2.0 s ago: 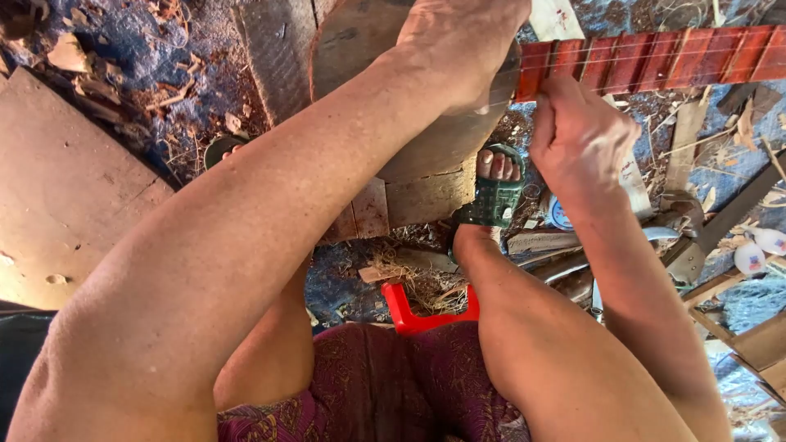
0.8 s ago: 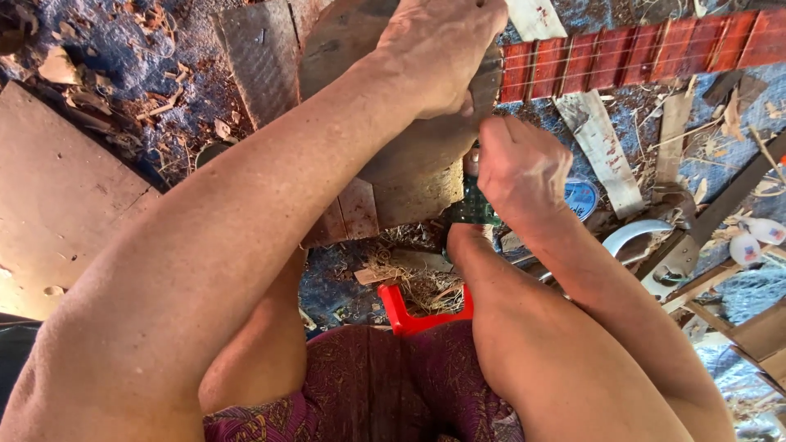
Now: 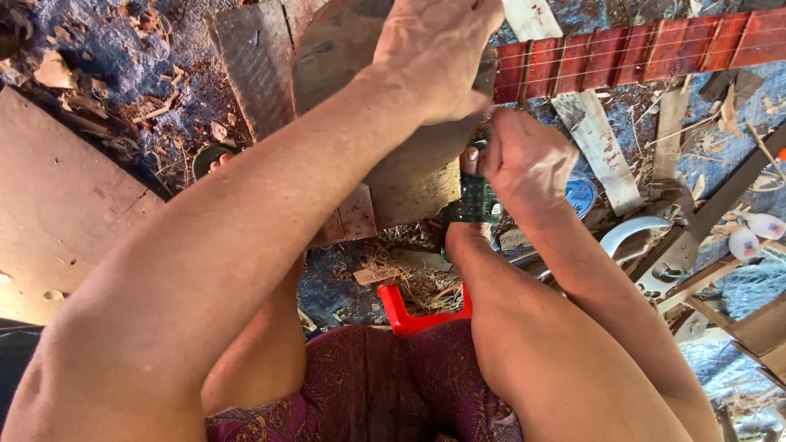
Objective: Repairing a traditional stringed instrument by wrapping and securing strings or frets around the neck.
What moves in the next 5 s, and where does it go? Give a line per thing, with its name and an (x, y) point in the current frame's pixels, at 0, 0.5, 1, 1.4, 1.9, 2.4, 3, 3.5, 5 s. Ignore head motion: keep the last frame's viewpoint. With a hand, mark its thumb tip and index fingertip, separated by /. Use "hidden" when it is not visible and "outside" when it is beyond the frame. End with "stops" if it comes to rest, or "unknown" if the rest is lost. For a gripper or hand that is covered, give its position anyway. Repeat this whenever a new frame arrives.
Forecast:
wooden lute with red neck: (518, 71) (528, 71) (535, 72) (530, 72) (535, 73) (530, 74) (532, 73) (530, 73) (380, 128)
left hand: (489, 113)/(489, 9) (484, 100)/(496, 9) (490, 115)/(480, 28) (498, 109)/(486, 21) (503, 110)/(484, 30) (485, 109)/(482, 36) (469, 103)/(481, 38) (475, 103)/(483, 36) (344, 161)/(336, 108)
right hand: (513, 150)/(496, 152) (506, 121)/(494, 122) (507, 126)/(496, 124) (499, 116)/(502, 138) (490, 115)/(498, 137) (491, 115)/(510, 140) (490, 116)/(506, 141) (488, 116)/(507, 141) (564, 154)/(560, 149)

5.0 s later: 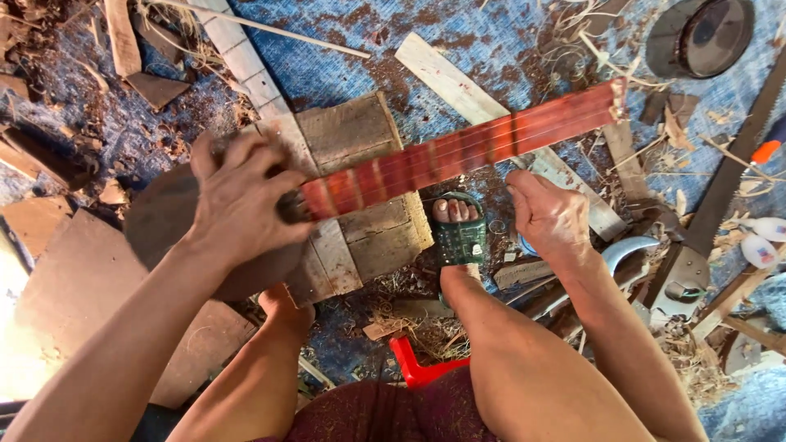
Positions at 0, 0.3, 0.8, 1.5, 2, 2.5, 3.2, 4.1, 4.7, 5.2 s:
wooden lute with red neck: (341, 193) (291, 217) (271, 238) (272, 241) (268, 240) (254, 241) (238, 224) (248, 216) (245, 222) (230, 230)
left hand: (313, 223)/(302, 184) (262, 257)/(238, 217) (228, 284)/(207, 249) (208, 289)/(197, 254) (209, 284)/(194, 236) (200, 234)/(171, 187) (451, 186)/(447, 87) (441, 168)/(440, 87) (442, 184)/(442, 106) (443, 185)/(441, 114)
right hand: (507, 188)/(504, 185) (519, 171)/(510, 174) (515, 160)/(507, 157) (468, 199)/(466, 225) (474, 169)/(460, 165) (481, 152)/(479, 150) (548, 143)/(540, 155) (554, 83)/(543, 89) (532, 182)/(521, 188) (430, 232)/(427, 241)

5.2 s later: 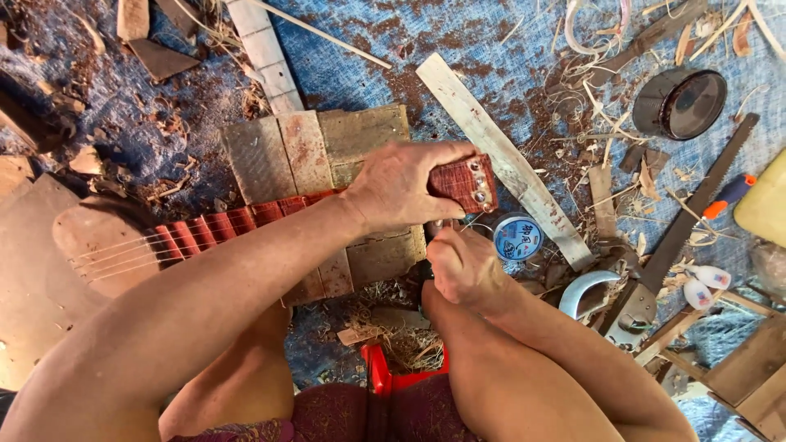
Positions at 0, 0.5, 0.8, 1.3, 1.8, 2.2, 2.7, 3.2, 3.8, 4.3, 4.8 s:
wooden lute with red neck: (239, 222) (230, 226) (230, 223) (232, 220) (241, 218) (249, 218) (234, 220) (222, 224) (229, 221) (229, 220) (222, 222)
left hand: (465, 208)/(473, 141) (462, 222)/(474, 156) (460, 217)/(468, 152) (465, 228)/(470, 174) (479, 217)/(455, 168) (486, 242)/(467, 195) (454, 221)/(447, 182) (451, 244)/(457, 197) (466, 228)/(451, 177) (468, 214)/(433, 156) (456, 207)/(427, 157)
right hand: (440, 250)/(435, 257) (531, 171)/(520, 178) (540, 202)/(530, 205) (491, 226)/(491, 221) (549, 267)/(541, 277) (564, 205)/(554, 215) (456, 283)/(456, 283) (505, 194)/(489, 195) (561, 251)/(553, 259) (542, 246)/(531, 250) (469, 227)/(477, 171)

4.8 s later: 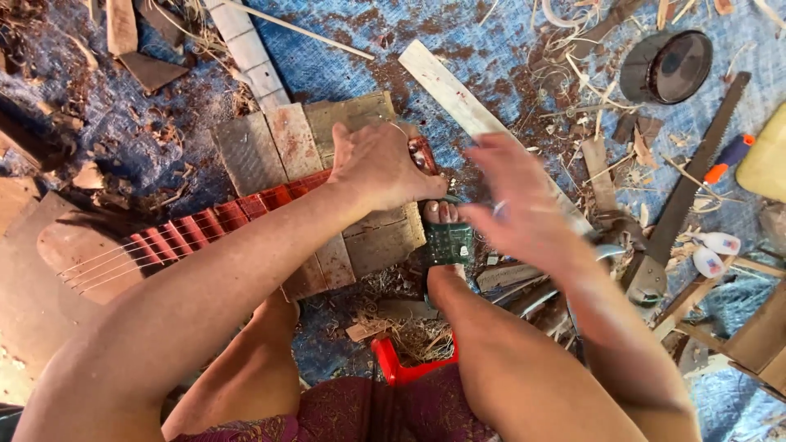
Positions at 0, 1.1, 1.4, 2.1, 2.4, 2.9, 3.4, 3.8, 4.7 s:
wooden lute with red neck: (221, 220) (232, 232) (231, 231) (226, 235) (232, 231) (221, 224) (190, 225) stops
left hand: (447, 185)/(416, 141) (439, 171)/(431, 162) (417, 200)/(431, 162) (418, 210)/(427, 168) (447, 208)/(428, 156) (438, 198)/(408, 199) (415, 221)/(405, 211) (378, 219)/(372, 203) (360, 231)/(358, 219)
right hand: (460, 203)/(465, 149) (516, 171)/(502, 195) (441, 258)/(442, 262) (500, 175)/(492, 191) (500, 187)/(488, 202) (478, 249)/(459, 266) (447, 275)/(426, 252) (609, 306)/(602, 294) (493, 271)/(481, 260)

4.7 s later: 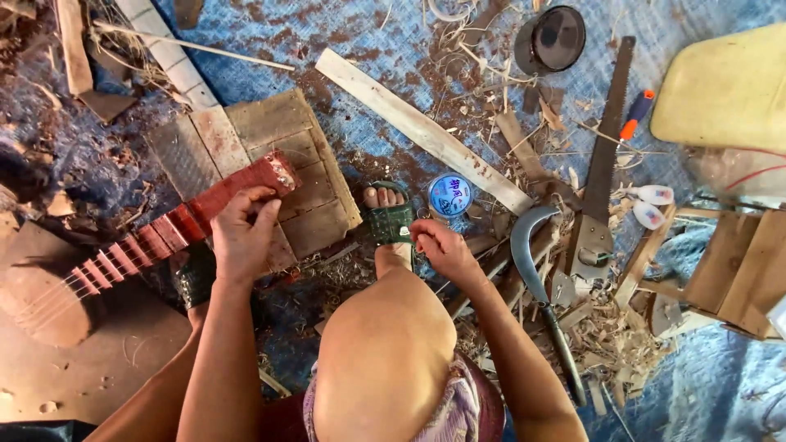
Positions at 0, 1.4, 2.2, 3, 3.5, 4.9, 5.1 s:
long-handled curved sickle: (540, 297) outside (342, 302) (325, 291) (326, 292) (360, 333) (537, 243)
left hand: (274, 202)/(270, 191) (255, 203)/(253, 192) (226, 232)/(234, 230) (217, 217)/(221, 217) (214, 222)/(217, 227) (228, 148)/(225, 137) (224, 144)/(233, 137)
right hand: (419, 235)/(407, 227) (460, 394)/(420, 347) (244, 239)/(241, 258) (229, 225)/(227, 209) (240, 218)/(234, 214) (256, 244)/(239, 234) (281, 275)/(269, 265)

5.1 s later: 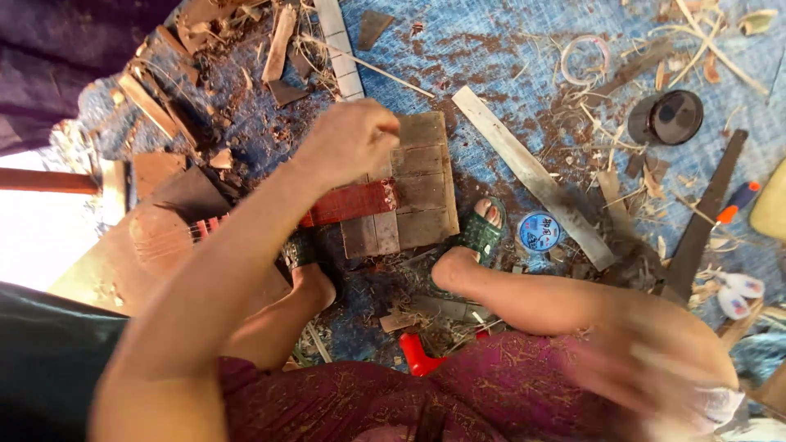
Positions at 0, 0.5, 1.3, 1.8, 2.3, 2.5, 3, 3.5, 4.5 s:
wooden lute with red neck: (221, 226) (221, 226) (232, 209) (244, 206) (240, 209) (239, 210) (232, 220) (248, 214) (240, 211)
long-handled curved sickle: (614, 295) (653, 311) stops
left hand: (395, 138)/(398, 135) (359, 218)/(357, 193) (368, 217)/(363, 185) (369, 213)/(362, 183) (370, 215)/(361, 183) (368, 215)/(363, 181) (365, 205)/(370, 189) (337, 213)/(331, 202) (311, 205)/(302, 198)
right hand: (383, 257)/(372, 246) (468, 286)/(463, 277) (408, 174)/(408, 176) (400, 173)/(408, 172) (431, 167)/(429, 179) (443, 175)/(439, 190) (419, 187)/(438, 191) (432, 161)/(439, 176) (436, 151)/(441, 166)

